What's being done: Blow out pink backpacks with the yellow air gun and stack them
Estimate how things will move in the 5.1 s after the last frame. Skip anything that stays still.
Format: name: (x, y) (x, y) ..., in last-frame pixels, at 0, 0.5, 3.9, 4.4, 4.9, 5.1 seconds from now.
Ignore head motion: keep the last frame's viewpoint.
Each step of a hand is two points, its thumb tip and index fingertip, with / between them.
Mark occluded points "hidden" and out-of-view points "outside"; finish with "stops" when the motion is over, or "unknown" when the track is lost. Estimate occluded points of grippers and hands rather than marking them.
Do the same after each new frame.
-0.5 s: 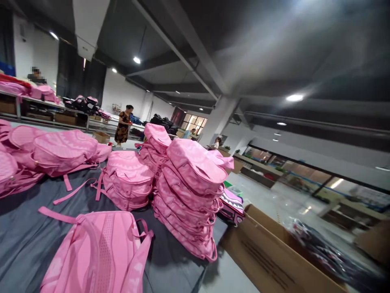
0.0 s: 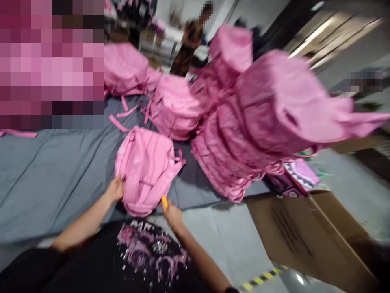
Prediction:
pink patterned backpack: (146, 169) (147, 169) (152, 184) (147, 180) (141, 172) (143, 168)
yellow air gun: (165, 202) (169, 214) hidden hidden (175, 200) (180, 182)
left hand: (123, 178)/(128, 181) (120, 176)/(133, 178) (165, 198)/(164, 198) (164, 193)/(156, 190) (153, 159)/(148, 165) (151, 159)/(145, 166)
right hand: (163, 209)/(166, 208) (168, 218)/(169, 220) unknown

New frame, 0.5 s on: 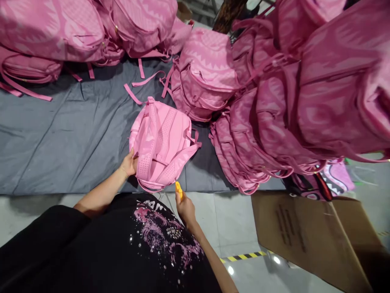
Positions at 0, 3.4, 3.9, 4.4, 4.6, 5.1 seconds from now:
pink patterned backpack: (162, 145) (167, 162) (162, 157) (157, 148) (159, 143) (164, 152)
yellow air gun: (179, 190) hidden hidden (188, 180) (195, 163) (186, 189)
left hand: (133, 149)/(146, 152) (180, 177)/(178, 177) (179, 173)/(172, 169) (172, 135)/(165, 141) (170, 135)/(161, 142) (175, 138)/(168, 145)

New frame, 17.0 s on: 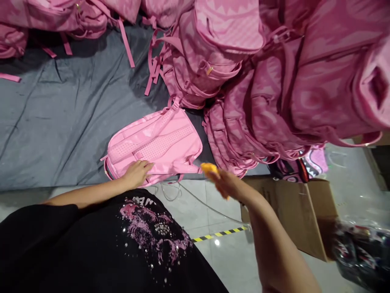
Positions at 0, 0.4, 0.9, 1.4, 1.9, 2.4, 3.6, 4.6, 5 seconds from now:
pink patterned backpack: (155, 146) (165, 145) (167, 143) (169, 145) (172, 143) (172, 141) (144, 121) (147, 125) (152, 132)
yellow air gun: (210, 171) (226, 176) (160, 204) (161, 187) (161, 187) (158, 201) (144, 192) (144, 193) (152, 195)
left hand: (149, 172)/(153, 164) (165, 171)/(166, 162) (155, 156)/(156, 149) (143, 140)/(143, 145) (138, 137)/(145, 146) (137, 131)/(147, 141) (127, 174)/(137, 171) (132, 179)/(135, 172) (139, 183)/(147, 175)
right hand: (205, 170)/(209, 178) (218, 181)/(213, 185) (156, 210)/(161, 210) (157, 190)/(166, 185) (156, 191)/(164, 186) (154, 204)/(159, 200) (141, 195)/(142, 191) (143, 199)/(145, 194) (150, 197)/(151, 196)

